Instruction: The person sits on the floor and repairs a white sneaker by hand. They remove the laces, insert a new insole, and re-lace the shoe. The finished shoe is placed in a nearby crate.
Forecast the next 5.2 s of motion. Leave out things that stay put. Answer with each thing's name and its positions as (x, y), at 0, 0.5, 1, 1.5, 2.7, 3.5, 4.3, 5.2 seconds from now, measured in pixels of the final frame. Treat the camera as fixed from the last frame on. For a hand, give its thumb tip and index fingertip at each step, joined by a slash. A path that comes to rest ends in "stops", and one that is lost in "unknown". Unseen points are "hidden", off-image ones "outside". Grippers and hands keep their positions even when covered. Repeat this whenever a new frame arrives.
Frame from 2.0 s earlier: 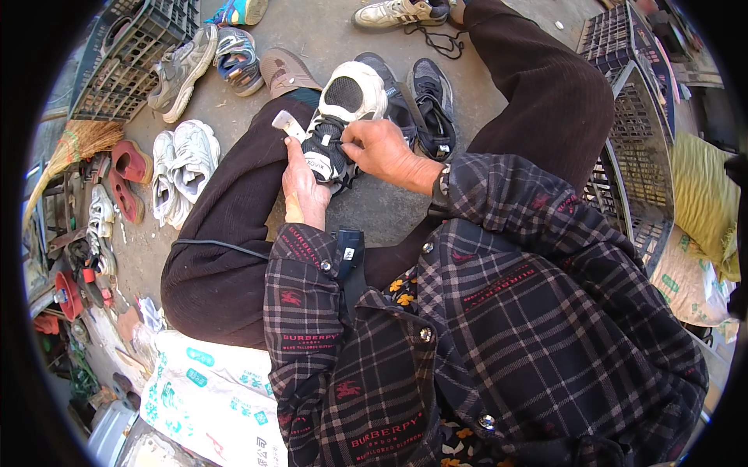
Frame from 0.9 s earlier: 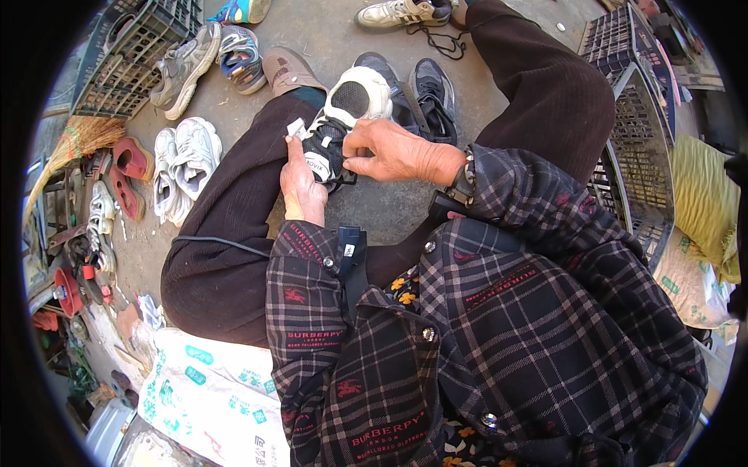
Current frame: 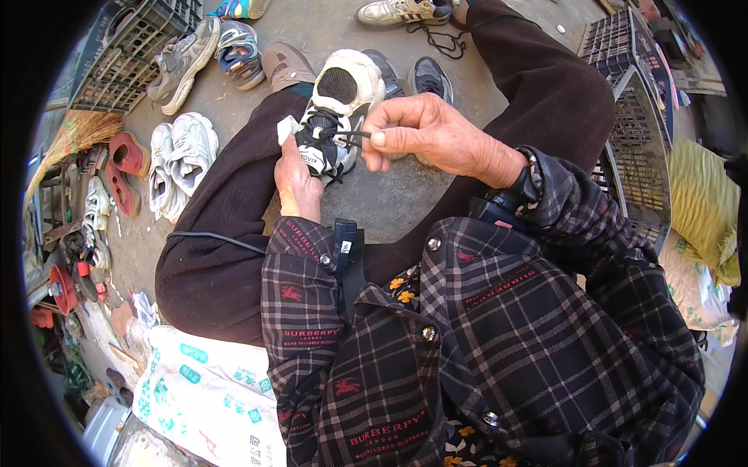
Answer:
white and black strap sneaker: (335, 110) (338, 115) (342, 118) (355, 136) (367, 142) (369, 139) (365, 135) (364, 134)
black shoelace: (341, 135) (349, 151) (360, 164) (353, 173) (360, 173) (359, 172) (353, 163) (350, 154)
left hand: (284, 132)/(300, 128) (283, 129)/(304, 132) (294, 124)/(309, 129) (303, 118)/(317, 133) (327, 123)/(332, 128) (327, 125)/(321, 121) (319, 118)/(316, 123) (322, 117)/(318, 122)
right hand: (371, 146)/(371, 156) (397, 182)/(396, 192) (412, 193)/(415, 181) (337, 115)/(331, 107) (347, 123)/(345, 110) (353, 113)/(353, 105) (345, 109)/(343, 105) (347, 100)/(344, 94)

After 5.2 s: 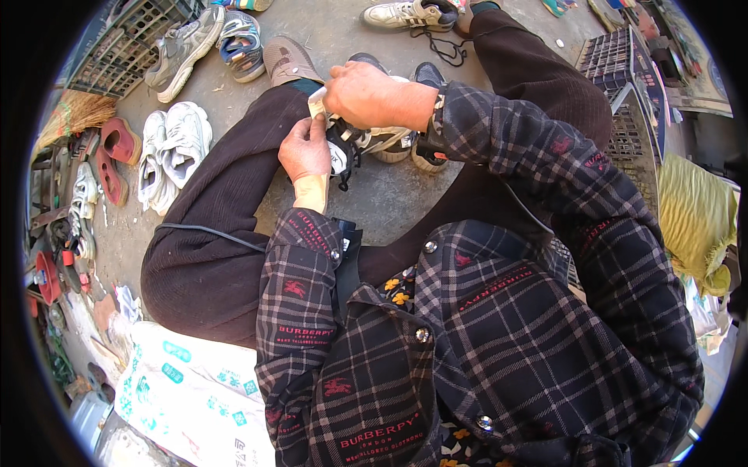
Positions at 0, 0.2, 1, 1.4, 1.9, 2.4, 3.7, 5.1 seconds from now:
black shoelace: (347, 154) (357, 108) (349, 132) (346, 149) (348, 147) (350, 147) (355, 126) (354, 110)
right hand: (348, 100)/(345, 94) (388, 33)/(393, 26) (372, 84)/(369, 83) (343, 121)/(349, 114) (346, 114)/(349, 106) (346, 117)/(342, 108) (352, 100)/(343, 94) (360, 76)/(347, 71)

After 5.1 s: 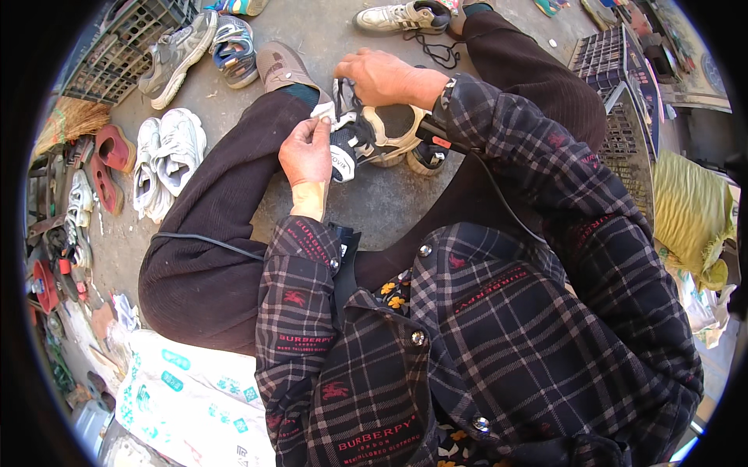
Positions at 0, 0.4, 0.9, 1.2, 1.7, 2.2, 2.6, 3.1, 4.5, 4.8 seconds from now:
white and black strap sneaker: (369, 135) (369, 136) (372, 132) (371, 132) (350, 116) (348, 113) (344, 118) (347, 116) (341, 118) (340, 120)
black shoelace: (348, 114) (355, 131) (352, 103) (362, 109) (352, 128) (340, 109) (334, 113) (339, 123) stops
left hand: (326, 117)/(323, 121) (324, 120)/(321, 121) (332, 119)/(329, 119) (326, 121)/(324, 121) (312, 118)/(296, 125) (319, 123)/(316, 122) (297, 124)/(310, 121) (293, 124)/(308, 120) (319, 127)/(313, 119) (319, 127)/(313, 119)
right hand: (353, 80)/(340, 75) (341, 113)/(324, 110) (354, 52)/(359, 48) (379, 13)/(382, 6) (364, 139)/(360, 137) (350, 133)/(346, 125) (347, 140)/(346, 137) (349, 171)/(343, 163) (350, 125)/(355, 122) (346, 128)/(351, 126)

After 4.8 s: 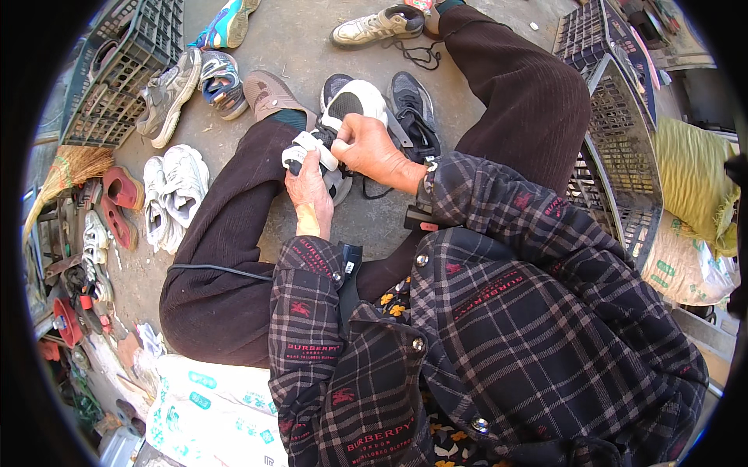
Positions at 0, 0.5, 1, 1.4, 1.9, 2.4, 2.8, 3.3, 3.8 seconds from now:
white and black strap sneaker: (331, 138) (330, 135) (335, 130) (353, 133) (340, 128) (342, 142) (339, 147) (332, 151) (339, 147)
black shoelace: (331, 138) (340, 162) (370, 149) (398, 78) (400, 93) (338, 105) (335, 133) (330, 140) (328, 133)
left hand: (311, 148)/(305, 141) (295, 149)/(289, 142) (296, 143)/(290, 135) (312, 138)/(311, 131) (305, 144)/(299, 136) (292, 143)/(304, 135) (315, 160)/(317, 148) (320, 159)/(317, 144) (336, 151)/(326, 140)
right hand: (336, 146)/(341, 143) (367, 185)/(363, 185) (444, 179)/(433, 184) (461, 55)/(455, 77) (484, 76)/(492, 93) (363, 64)/(368, 69) (348, 118)/(345, 113) (340, 136)/(347, 135) (340, 137)/(337, 130)

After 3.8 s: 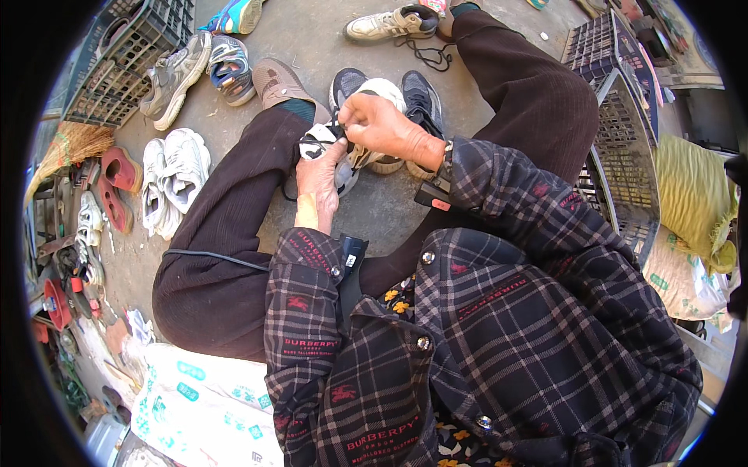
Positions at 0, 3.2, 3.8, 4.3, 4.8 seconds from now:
white and black strap sneaker: (346, 140) (346, 143) (343, 144) (339, 155) (340, 158)
black shoelace: (335, 126) hidden (337, 40) stops
left hand: (343, 144)/(333, 133) (322, 156)/(316, 146) (309, 147)/(314, 140) (285, 148)/(311, 137) (306, 164)/(317, 160)

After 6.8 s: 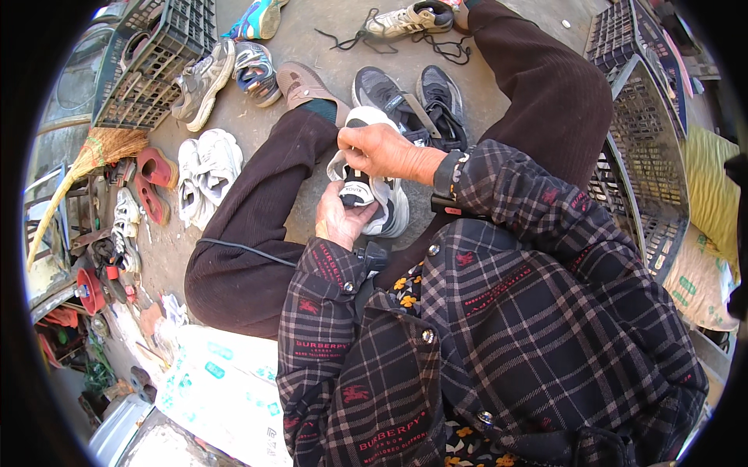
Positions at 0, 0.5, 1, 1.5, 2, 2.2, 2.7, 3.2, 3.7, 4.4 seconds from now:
white and black strap sneaker: (368, 175) (374, 174) (374, 160) (376, 156) (357, 123) (346, 78) (333, 59) (393, 8) (570, 13) (344, 63)
left hand: (340, 181)/(357, 179) (356, 186)/(367, 182) (343, 175)/(356, 170) (354, 168)/(359, 160) (358, 159)/(333, 143) (355, 129)/(319, 110) (353, 109)/(328, 75) (284, 167)/(278, 147) (212, 187)/(207, 168) (250, 97)/(315, 79)
right hand: (349, 154)/(349, 147) (352, 146)/(351, 138) (396, 178)/(388, 171) (394, 192)/(387, 184) (398, 142)/(402, 149) (393, 99)/(367, 102) (398, 88)/(352, 91) (454, 59)/(390, 46) (622, 82)/(527, 28) (408, 83)/(335, 108)

